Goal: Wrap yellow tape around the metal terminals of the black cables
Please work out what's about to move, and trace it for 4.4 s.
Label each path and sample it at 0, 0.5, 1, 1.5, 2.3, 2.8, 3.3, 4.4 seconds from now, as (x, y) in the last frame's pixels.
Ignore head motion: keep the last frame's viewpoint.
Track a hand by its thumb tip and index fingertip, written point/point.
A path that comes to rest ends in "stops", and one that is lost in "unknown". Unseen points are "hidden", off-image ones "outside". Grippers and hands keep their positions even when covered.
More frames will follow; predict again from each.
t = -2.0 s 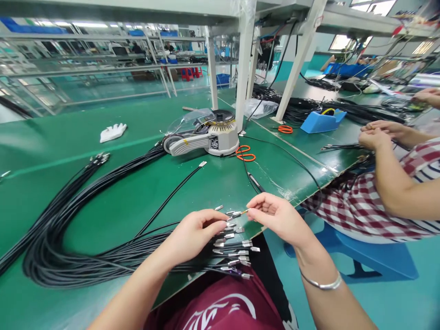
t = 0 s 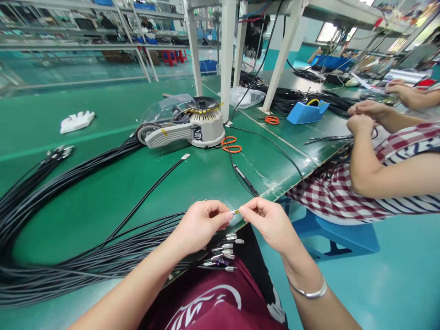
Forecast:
black cable with metal terminal: (234, 213) (234, 215) (235, 213) (232, 231) hidden hidden hidden hidden
black cable with metal terminal: (184, 158) (184, 158) (184, 158) (184, 158) (179, 157) (189, 187) (191, 187) (218, 201)
piece of yellow tape: hidden hidden hidden hidden hidden hidden (192, 119) (232, 189)
left hand: (236, 214)/(231, 224) (235, 219)/(233, 226) (235, 214)/(235, 223) (229, 234)/(226, 240) (183, 158)/(179, 152) (182, 191)/(187, 183) (177, 194)/(185, 186) (211, 207)/(216, 205)
right hand: (240, 209)/(241, 216) (240, 214)/(241, 221) (240, 212)/(239, 215) (239, 231)/(240, 236) (259, 201)/(255, 208) (198, 114)/(197, 122) (195, 114)/(197, 117) (223, 194)/(230, 192)

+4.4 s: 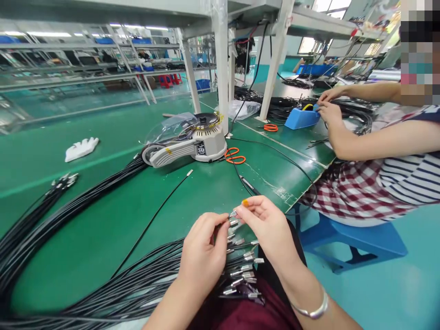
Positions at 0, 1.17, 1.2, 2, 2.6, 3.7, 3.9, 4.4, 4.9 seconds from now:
piece of yellow tape: (245, 203) (229, 220) (229, 220) (230, 218) (227, 220) (227, 219) (225, 218) stops
left hand: (225, 224)/(229, 221) (218, 229)/(232, 228) (218, 229)/(232, 227) (219, 229)/(232, 222) (217, 230)/(229, 227) (215, 232)/(229, 222) (217, 231)/(227, 218) (219, 224)/(223, 224) (219, 224)/(224, 234)
right hand: (237, 209)/(243, 205) (230, 221)/(229, 229) (230, 221)/(229, 229) (229, 222)/(229, 229) (227, 224)/(227, 229) (226, 223)/(228, 230) (225, 222)/(227, 229) (226, 221)/(226, 226) (225, 221)/(225, 225)

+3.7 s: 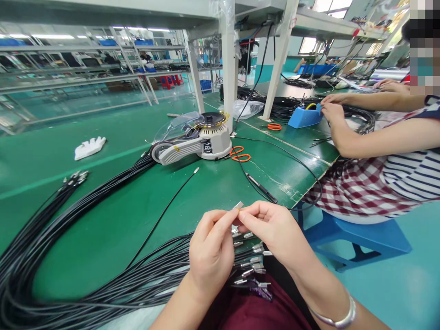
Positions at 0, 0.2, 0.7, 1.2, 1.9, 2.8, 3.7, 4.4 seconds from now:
black cable with metal terminal: (238, 207) (237, 206) (236, 207) (235, 209) (235, 208) (228, 205) (233, 209) (245, 217)
piece of yellow tape: (239, 210) (237, 210) (236, 208) (234, 209) (236, 208) (228, 206) (232, 210) (245, 218)
left hand: (227, 223)/(241, 212) (228, 221)/(238, 209) (230, 216)/(234, 215) (231, 215)/(235, 225) (231, 212)/(234, 222) (227, 210)/(230, 224) (232, 217)/(233, 233) (243, 223)/(247, 231)
right hand: (238, 214)/(239, 221) (236, 213)/(238, 220) (238, 212)/(237, 218) (237, 212)/(236, 216) (239, 210)/(236, 210) (234, 208)/(233, 214) (241, 204)/(234, 201) (250, 223)/(244, 211)

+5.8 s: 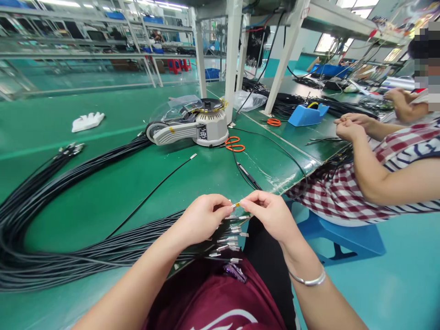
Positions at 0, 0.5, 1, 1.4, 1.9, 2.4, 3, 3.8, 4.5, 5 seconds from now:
black cable with metal terminal: (192, 157) (192, 157) (192, 157) (192, 157) (182, 155) (188, 166) (188, 181) (215, 189) stops
piece of yellow tape: hidden hidden hidden hidden hidden hidden (200, 120) (217, 193) stops
left hand: (234, 207)/(231, 217) (238, 207)/(237, 215) (238, 208)/(239, 219) (237, 212)/(239, 224) (191, 153)/(189, 151) (185, 166)/(191, 168) (182, 181)/(189, 182) (207, 199)/(211, 189) (204, 201)/(214, 195) (205, 201)/(216, 192)
right hand: (241, 203)/(243, 207) (243, 204)/(244, 208) (244, 205)/(245, 209) (243, 208)/(244, 214) (253, 204)/(250, 211) (220, 122)/(219, 129) (200, 109)/(200, 112) (217, 194)/(218, 201) (212, 194)/(216, 202) (214, 193)/(217, 201)

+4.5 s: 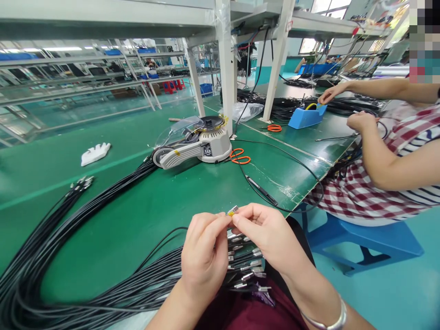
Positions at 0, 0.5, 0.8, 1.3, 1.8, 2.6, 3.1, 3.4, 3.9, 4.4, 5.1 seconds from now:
black cable with metal terminal: (232, 212) (233, 211) (230, 210) (228, 211) (233, 214) (230, 215) (226, 212) (224, 208) (223, 207) (224, 212) (225, 232)
piece of yellow tape: (231, 214) (233, 214) (229, 214) (226, 211) (231, 213) (228, 214) (223, 214) (220, 209) (218, 210) (218, 214) (226, 227)
left hand: (223, 227)/(233, 221) (224, 226)/(235, 217) (223, 222)/(230, 209) (222, 218)/(227, 220) (230, 220)/(231, 223) (225, 225)/(224, 229) (218, 217)/(221, 227) (217, 217)/(219, 227) (217, 215)/(219, 228) (219, 217)/(216, 240) (226, 232)/(223, 250)
right hand: (231, 219)/(236, 227) (232, 217)/(236, 225) (230, 216)/(231, 223) (227, 217)/(229, 221) (231, 216)/(232, 220) (227, 219)/(227, 221) (231, 216)/(226, 209) (224, 212)/(224, 212) (224, 213)/(225, 220) (222, 216)/(225, 223) (232, 218)/(224, 220)

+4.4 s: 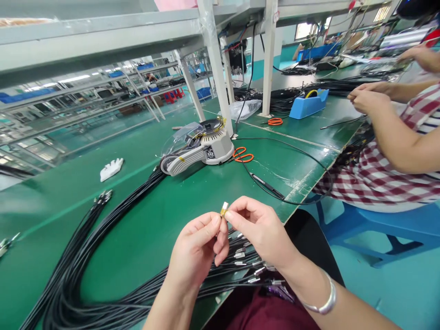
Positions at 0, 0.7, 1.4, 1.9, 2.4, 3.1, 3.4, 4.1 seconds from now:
black cable with metal terminal: (223, 210) (231, 223) (255, 222) (247, 224) (254, 221) (258, 221) (261, 222) (262, 222)
piece of yellow tape: (223, 213) (231, 224) (253, 223) (256, 221) (258, 217) (261, 221) hidden hidden
left hand: (223, 216)/(223, 238) (232, 229)/(230, 247) (245, 230)/(256, 216) (245, 229)/(243, 208) (249, 224)/(255, 227) (254, 224)/(259, 228) (256, 224)/(263, 228) (259, 224)/(265, 228)
right hand: (227, 214)/(230, 220) (235, 215)/(229, 218) (261, 220)/(258, 219) (261, 221)/(259, 221) (264, 216)/(263, 217) (266, 219)/(266, 221) (268, 222)/(267, 222) (268, 221)/(268, 227)

